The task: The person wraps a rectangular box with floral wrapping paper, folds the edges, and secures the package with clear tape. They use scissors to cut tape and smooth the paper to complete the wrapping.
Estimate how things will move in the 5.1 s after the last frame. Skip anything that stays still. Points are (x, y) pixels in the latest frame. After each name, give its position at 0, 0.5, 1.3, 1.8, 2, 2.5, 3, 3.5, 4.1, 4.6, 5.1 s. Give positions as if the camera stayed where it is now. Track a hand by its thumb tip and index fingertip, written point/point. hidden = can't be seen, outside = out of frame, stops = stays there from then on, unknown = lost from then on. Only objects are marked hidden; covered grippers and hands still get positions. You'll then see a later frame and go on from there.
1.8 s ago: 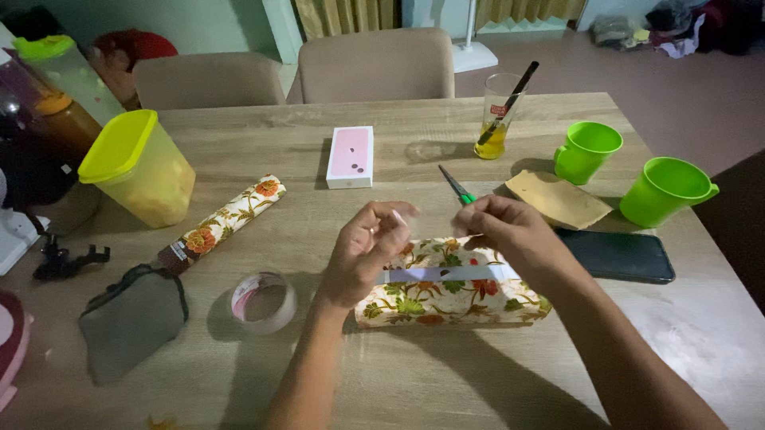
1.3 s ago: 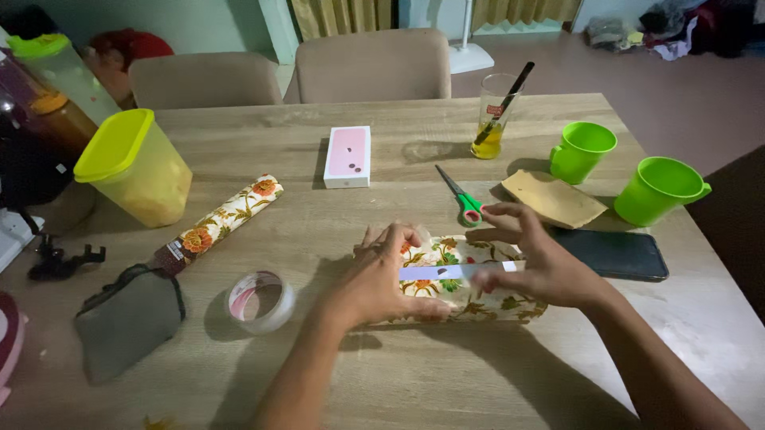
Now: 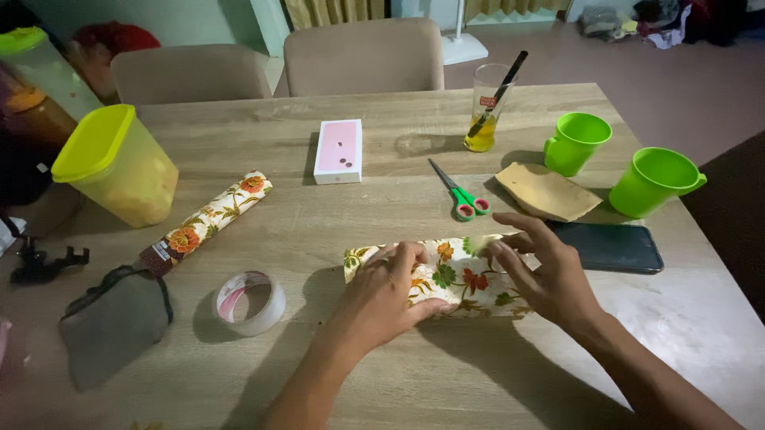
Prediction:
floral wrapping paper around box: (438, 277) (447, 273) (457, 275) (457, 275) (457, 273) (454, 275) (447, 278) (441, 274) (440, 272) (438, 276) (433, 277)
piece of clear tape: (427, 252) hidden hidden (505, 253) (507, 249) (487, 256) (476, 260) hidden hidden hidden hidden
left hand: (449, 305)/(420, 258) (456, 305)/(435, 255) (531, 311)/(501, 259) (518, 312)/(491, 257) (505, 307)/(493, 258) (470, 299)/(475, 270) (472, 297)/(471, 260) (441, 318)/(422, 218) (440, 318)/(428, 237) (418, 325)/(402, 243) (418, 326)/(405, 252)
right hand: (497, 254)/(500, 219) (568, 263)/(572, 253) (549, 302)/(547, 283) (559, 280)/(556, 263) (536, 261)/(536, 231) (514, 251)/(496, 238) (490, 259)/(486, 260) (477, 297)/(488, 195) (469, 311)/(469, 191) (473, 313)/(467, 200) (468, 313)/(462, 198)

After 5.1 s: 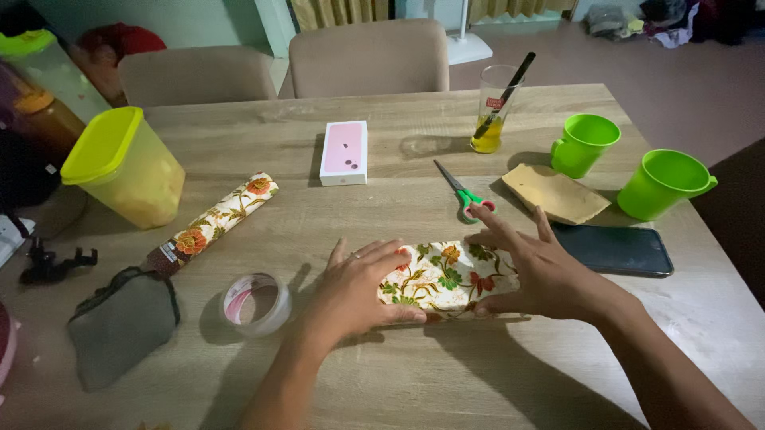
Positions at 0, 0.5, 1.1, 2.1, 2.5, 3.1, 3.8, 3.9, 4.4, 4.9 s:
left hand: (424, 328)/(411, 254) (429, 321)/(408, 261) (428, 321)/(420, 272) (422, 301)/(421, 278) (415, 299)/(411, 291) (408, 298)/(413, 277) (365, 258)/(343, 250) (365, 264)/(350, 252) (362, 275)/(348, 244) (350, 268)/(326, 238)
right hand: (475, 316)/(470, 200) (475, 316)/(468, 206) (479, 320)/(461, 223) (466, 319)/(455, 230) (465, 317)/(455, 233) stops

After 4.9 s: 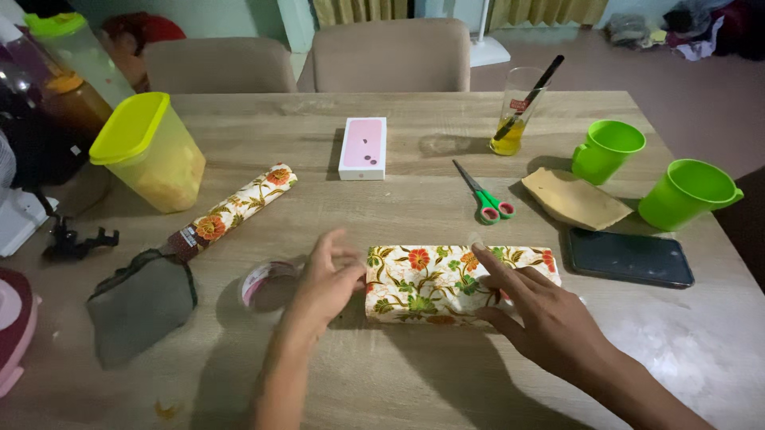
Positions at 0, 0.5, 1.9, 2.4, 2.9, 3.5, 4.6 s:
piece of clear tape: (475, 240) hidden hidden hidden hidden (568, 239) (570, 239)
left hand: (365, 266)/(342, 234) (465, 301)/(441, 260) (510, 335)/(476, 263) (503, 330)/(490, 280) (502, 324)/(493, 272) (514, 325)/(501, 276) (517, 321)/(507, 257)
right hand: (481, 318)/(474, 239) (488, 324)/(488, 238) (507, 328)/(516, 216) (507, 337)/(521, 214) (563, 274)/(597, 212) (552, 282)/(571, 239) (555, 268)/(573, 240)

